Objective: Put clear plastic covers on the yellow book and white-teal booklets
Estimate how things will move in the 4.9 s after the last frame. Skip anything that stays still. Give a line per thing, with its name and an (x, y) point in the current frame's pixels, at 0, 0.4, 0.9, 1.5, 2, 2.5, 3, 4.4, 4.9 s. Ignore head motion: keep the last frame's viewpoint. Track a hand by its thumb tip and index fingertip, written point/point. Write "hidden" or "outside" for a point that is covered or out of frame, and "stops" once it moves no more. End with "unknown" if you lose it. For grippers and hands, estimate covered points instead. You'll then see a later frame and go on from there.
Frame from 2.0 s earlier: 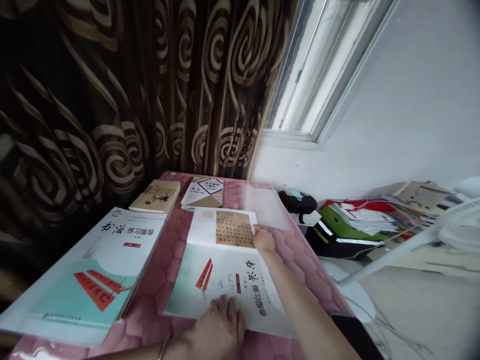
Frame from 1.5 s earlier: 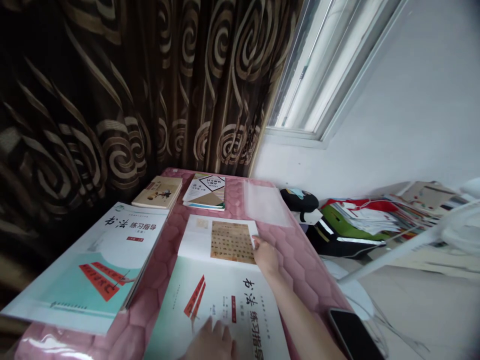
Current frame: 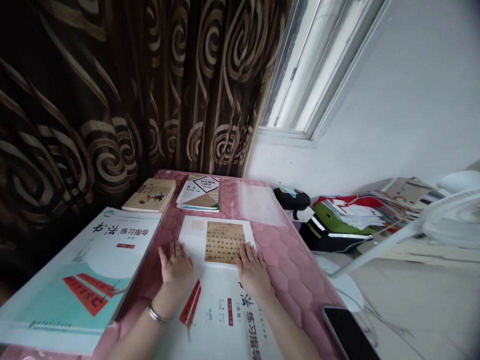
left hand: (187, 258)/(186, 242) (224, 239)/(221, 225) (210, 237)/(210, 222) (201, 228)/(197, 219) (225, 236)/(225, 224) (204, 229)/(202, 218) (203, 229)/(203, 218) (203, 228)/(205, 218) (204, 234)/(203, 223)
right hand: (239, 259)/(241, 246) (239, 259)/(240, 246) (205, 231)/(209, 222) (236, 229)/(242, 221) (235, 230)/(242, 222) (236, 230)/(242, 222) (212, 227)/(216, 220) (209, 229)/(212, 221) (238, 230)/(244, 223)

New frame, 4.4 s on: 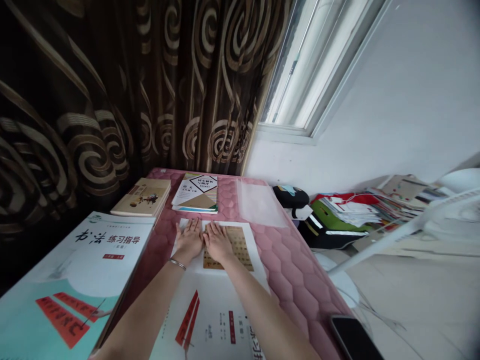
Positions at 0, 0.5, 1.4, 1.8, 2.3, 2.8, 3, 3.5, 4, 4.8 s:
left hand: (201, 232)/(202, 220) (201, 238)/(201, 226) (190, 257)/(188, 244) (190, 256)/(188, 246) (190, 256)/(187, 243) (190, 256)/(188, 245) (190, 256)/(188, 247) (190, 256)/(187, 245) (189, 255)/(186, 241) (258, 261)/(248, 242)
right hand: (207, 233)/(210, 224) (238, 234)/(244, 225) (180, 222)/(192, 221) (181, 228)/(188, 224) (180, 223)/(189, 224) (179, 235)/(186, 232) (178, 234)/(186, 232) (184, 226)/(186, 220) (243, 241)/(241, 231) (249, 231)/(255, 231)

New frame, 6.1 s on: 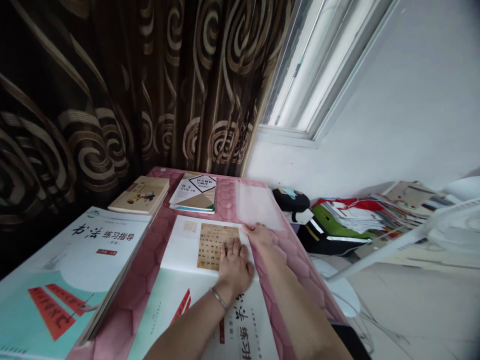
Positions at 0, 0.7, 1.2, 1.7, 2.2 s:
left hand: (252, 262)/(244, 244) (252, 263)/(244, 245) (248, 259)/(240, 241) (198, 232)/(195, 220) (196, 233)/(196, 221)
right hand: (244, 225)/(253, 229) (244, 226)/(250, 231) (240, 238)/(235, 232) (241, 238)/(236, 232) (197, 229)/(203, 222)

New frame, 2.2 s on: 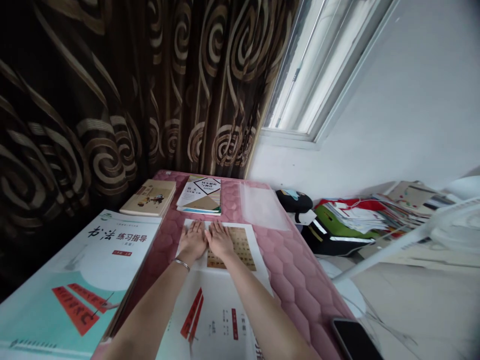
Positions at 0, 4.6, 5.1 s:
white-teal calligraphy booklet with clear plastic cover: (217, 284) (245, 263) (249, 276)
left hand: (204, 234)/(203, 223) (243, 248)/(234, 233) (260, 268)/(246, 247)
right hand: (205, 231)/(210, 224) (215, 254)/(215, 246) unknown

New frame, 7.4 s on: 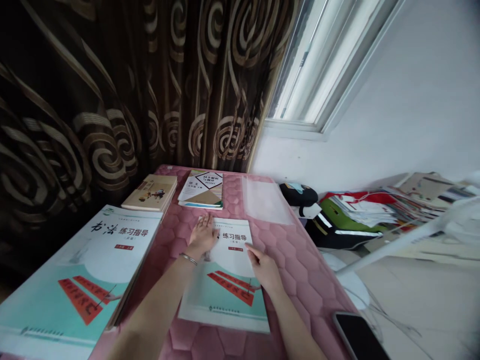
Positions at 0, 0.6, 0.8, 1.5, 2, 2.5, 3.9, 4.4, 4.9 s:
left hand: (217, 229)/(211, 218) (228, 251)/(223, 233) (227, 245)/(223, 228) (214, 283)/(215, 258) (218, 283)/(215, 258) (218, 283)/(216, 258) (218, 284)/(216, 258) (213, 284)/(215, 259) (235, 291)/(234, 268)
right hand: (250, 252)/(244, 244) (252, 250)/(245, 242) (251, 247)/(245, 240) (223, 270)/(220, 254) (235, 287)/(241, 266) (219, 238)/(218, 226) (217, 230)/(220, 220) (212, 280)/(215, 259) (241, 292)/(237, 267)

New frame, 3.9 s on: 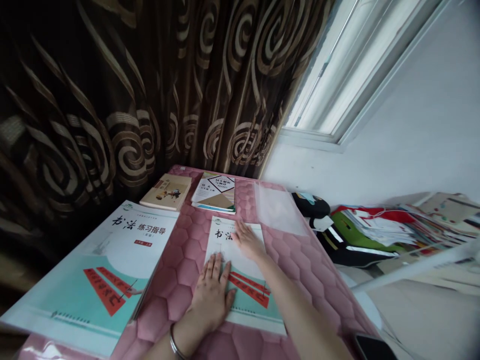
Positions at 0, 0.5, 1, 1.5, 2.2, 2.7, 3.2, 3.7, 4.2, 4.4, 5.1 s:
white-teal calligraphy booklet with clear plastic cover: (240, 268) (240, 267) (239, 265) (239, 266) (243, 265) (242, 272) (240, 280) (241, 288) stops
left hand: (232, 289)/(229, 262) (226, 288)/(229, 263) (250, 297)/(248, 273) (218, 283)/(217, 260) (219, 283)/(218, 260) (199, 267)/(199, 252) (178, 253)/(182, 245) (192, 252)/(198, 245) (198, 246)/(206, 243) (198, 246)/(206, 243) (199, 246)/(200, 243)
right hand: (230, 234)/(233, 223) (226, 283)/(228, 262) (254, 299)/(251, 273) (256, 291)/(253, 273) (260, 264)/(255, 265) unknown

